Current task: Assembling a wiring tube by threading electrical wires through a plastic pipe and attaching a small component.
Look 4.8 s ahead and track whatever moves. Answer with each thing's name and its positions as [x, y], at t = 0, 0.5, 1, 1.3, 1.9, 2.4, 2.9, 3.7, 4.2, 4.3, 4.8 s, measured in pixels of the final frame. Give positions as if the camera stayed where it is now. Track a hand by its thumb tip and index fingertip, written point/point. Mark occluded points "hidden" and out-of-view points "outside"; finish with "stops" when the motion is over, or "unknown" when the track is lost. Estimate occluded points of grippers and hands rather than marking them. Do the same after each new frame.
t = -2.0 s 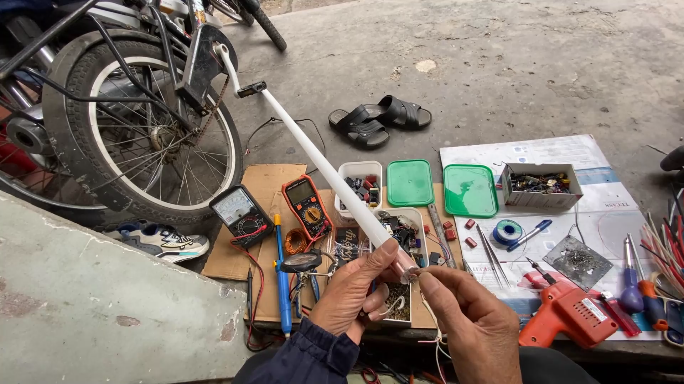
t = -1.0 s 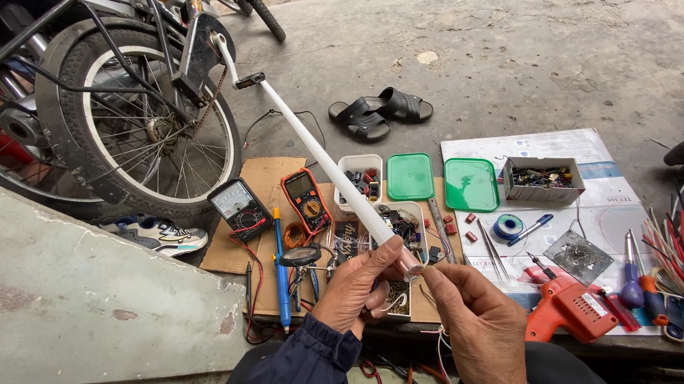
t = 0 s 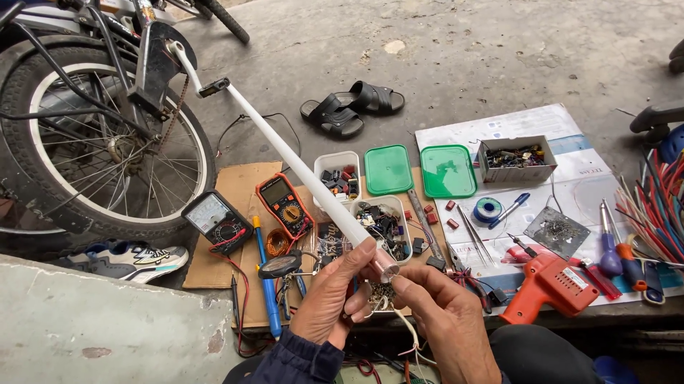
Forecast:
long white plastic tube: [302, 171] [304, 173] [306, 176] [306, 177] [299, 175] [295, 187] stops
thin yellowish wire piece: hidden hidden hidden hidden [448, 273] [468, 271] [468, 323] [544, 235] [472, 226] [464, 231] hidden
short bent white wire: [379, 306] [381, 308] hidden hidden hidden hidden hidden [371, 324] stops
left hand: [369, 241]/[374, 264] [372, 246]/[381, 262] [381, 251]/[383, 270] [382, 252]/[387, 268] [367, 258]/[378, 273] [364, 287]/[367, 286] [365, 288]/[371, 294] [324, 354]/[327, 347] outside outside [290, 366]/[294, 355]
right hand: [397, 280]/[390, 280] [397, 275]/[393, 289] [404, 283]/[400, 295] [407, 284]/[399, 294] [447, 279]/[425, 262] [478, 293]/[467, 286] [466, 310]/[462, 306] [533, 234]/[525, 240] [444, 245]/[448, 241] [437, 248]/[439, 240] [334, 365]/[327, 363]

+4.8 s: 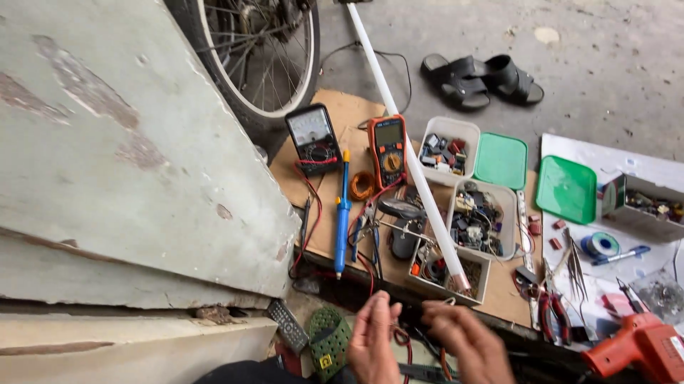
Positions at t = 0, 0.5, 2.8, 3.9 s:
small circuit component with blue capacitor: [375, 335] [411, 313] hidden [507, 316]
left hand: [382, 304]/[381, 294] [390, 298]/[400, 286] [329, 298]/[314, 303] [378, 299]/[366, 296]
right hand: [436, 322]/[423, 316] [416, 313]/[407, 303] [607, 215]/[608, 223] [519, 305]/[517, 303]

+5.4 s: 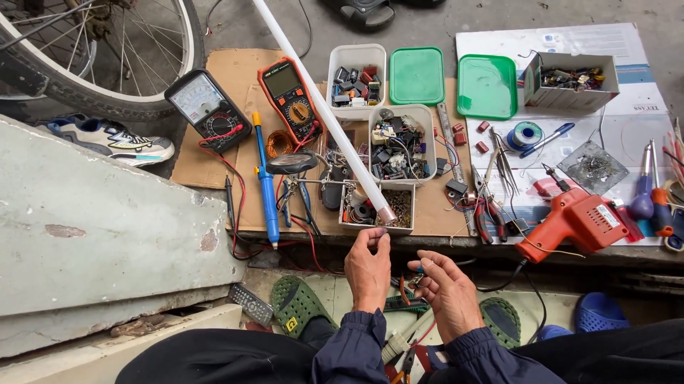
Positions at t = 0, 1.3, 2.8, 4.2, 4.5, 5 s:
long white plastic tube: [318, 103] [318, 103] [318, 103] [323, 80] [330, 61] [330, 69]
small circuit component with blue capacitor: [415, 281] [410, 283] hidden [465, 210] stops
short bent white wire: [373, 237] [373, 237] [373, 237] [373, 237] [413, 204] [400, 223]
right hand: [423, 259]/[417, 252] [419, 262]/[413, 256] [434, 211]/[435, 208] [433, 236]/[424, 231] [450, 242]/[448, 224] [419, 264]/[425, 233]

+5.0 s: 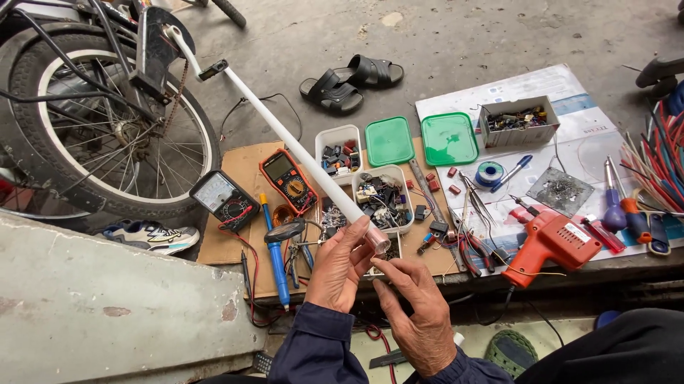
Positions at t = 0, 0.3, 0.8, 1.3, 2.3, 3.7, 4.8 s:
short bent white wire: [386, 260] [377, 273] [375, 271] [376, 273] [376, 271] [375, 273] [369, 270]
right hand: [379, 285]/[377, 258] [387, 280]/[392, 251] [377, 287]/[380, 255] [377, 287]/[380, 256] [376, 287]/[379, 256] [398, 271]/[397, 259] [387, 278]/[380, 257]

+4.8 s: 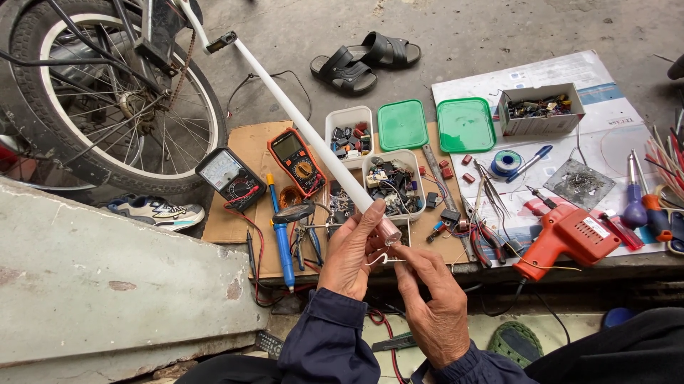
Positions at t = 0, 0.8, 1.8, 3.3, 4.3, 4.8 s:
left hand: [377, 206]/[379, 204] [383, 209]/[382, 213] [380, 212]/[379, 216] stops
right hand: [400, 267]/[394, 245] [398, 255]/[393, 242] [398, 261]/[392, 247] [390, 268]/[378, 265] [403, 269]/[406, 258] [402, 257]/[402, 255]

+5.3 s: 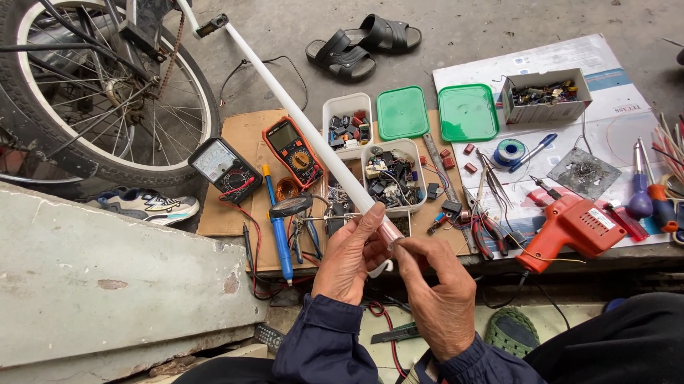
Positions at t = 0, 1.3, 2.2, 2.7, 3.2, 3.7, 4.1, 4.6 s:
right hand: [398, 251]/[399, 245] [410, 261]/[400, 250] [385, 275]/[381, 256] [392, 275]/[386, 258] [397, 269]/[388, 263] [397, 266]/[395, 269] [402, 261]/[392, 256] [396, 258]/[390, 263]

